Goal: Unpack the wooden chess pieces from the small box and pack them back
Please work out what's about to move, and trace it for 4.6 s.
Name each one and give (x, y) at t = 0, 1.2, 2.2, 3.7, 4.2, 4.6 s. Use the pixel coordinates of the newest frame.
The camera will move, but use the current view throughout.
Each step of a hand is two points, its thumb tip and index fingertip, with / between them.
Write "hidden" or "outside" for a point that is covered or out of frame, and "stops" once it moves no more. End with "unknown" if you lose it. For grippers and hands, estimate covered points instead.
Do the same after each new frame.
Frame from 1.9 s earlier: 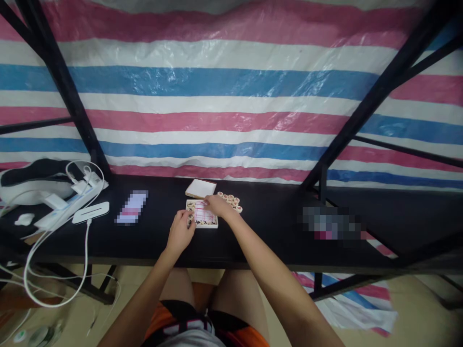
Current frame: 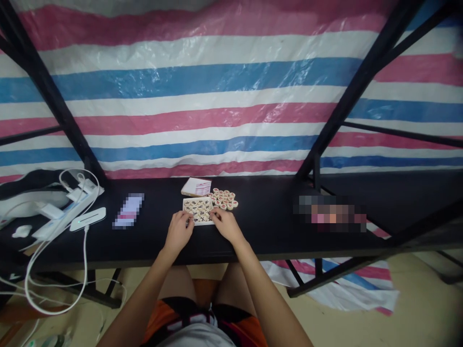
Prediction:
round wooden chess piece: hidden hidden (186, 210) (186, 207) (176, 202) (174, 202)
left hand: (190, 220)/(194, 219) (189, 202)/(191, 201) (182, 202)/(184, 202) (190, 209)/(189, 205) (181, 199)/(182, 199) (171, 200)/(171, 202)

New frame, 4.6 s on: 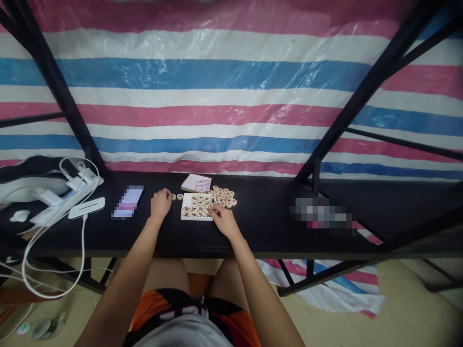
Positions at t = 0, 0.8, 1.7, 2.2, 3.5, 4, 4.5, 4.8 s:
round wooden chess piece: (186, 209) (186, 209) (186, 206) (185, 204) (165, 194) (163, 192) (166, 195) (167, 195)
left hand: (171, 194)/(171, 196) (179, 194)/(179, 198) (191, 204)/(192, 203) (189, 202)/(187, 207) (166, 190)/(164, 192) (165, 191)/(165, 193) (169, 195)/(168, 196) (170, 195)/(170, 197)

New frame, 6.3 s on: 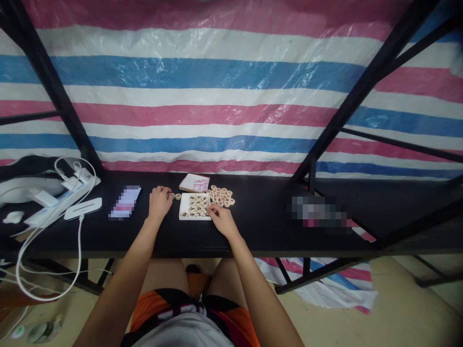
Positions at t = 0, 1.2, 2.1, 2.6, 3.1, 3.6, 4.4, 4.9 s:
round wooden chess piece: (184, 214) (186, 210) (180, 206) (176, 203) hidden hidden (177, 202) (177, 202)
round wooden chess piece: hidden hidden hidden (192, 197) (192, 195) (192, 195) (172, 202) (172, 202)
left hand: (170, 194)/(172, 193) (194, 206)/(187, 214) (186, 206)/(181, 218) (180, 201)/(180, 210) (196, 200)/(195, 202) (194, 198)/(194, 197) (173, 206)/(174, 203) (173, 206)/(174, 203)

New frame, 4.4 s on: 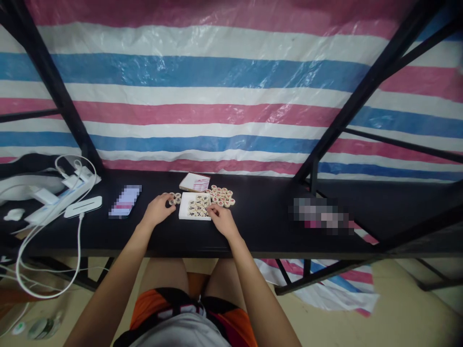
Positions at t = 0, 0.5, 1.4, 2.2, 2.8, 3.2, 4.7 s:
round wooden chess piece: hidden hidden (191, 212) (191, 212) (190, 212) (189, 213) (155, 197)
left hand: (173, 206)/(174, 202) (172, 205)/(174, 202) (170, 203)/(172, 196) (182, 205)/(186, 202) (191, 212)/(192, 212) (194, 218)/(195, 215) (155, 197)/(158, 193)

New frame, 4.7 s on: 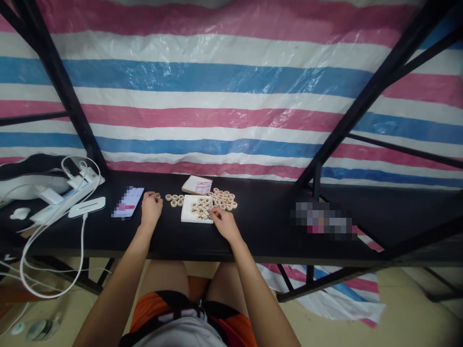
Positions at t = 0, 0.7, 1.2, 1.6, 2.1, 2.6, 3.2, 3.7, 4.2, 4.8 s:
round wooden chess piece: (158, 199) (163, 202) stops
left hand: (158, 198)/(160, 194) (168, 202)/(166, 202) (170, 202)/(167, 202) (173, 203)/(169, 199) (198, 224)/(198, 219) (200, 228)/(201, 219) (200, 226)/(202, 217) (199, 221)/(201, 217) (197, 220)/(198, 220) (196, 218)/(197, 220)

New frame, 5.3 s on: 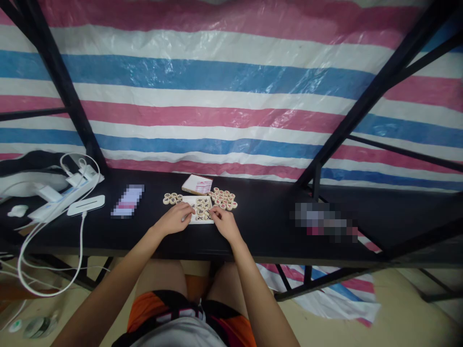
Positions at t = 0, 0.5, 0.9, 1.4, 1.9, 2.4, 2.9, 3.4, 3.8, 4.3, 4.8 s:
round wooden chess piece: (188, 214) (175, 204) stops
left hand: (190, 215)/(196, 216) (178, 204)/(180, 201) (179, 209)/(175, 214) (176, 206)/(176, 209) (174, 206)/(175, 208) (174, 205)/(176, 205) (178, 203)/(181, 203) (197, 223)/(198, 219) (199, 227)/(205, 218) (201, 229)/(208, 220) (201, 225)/(204, 218)

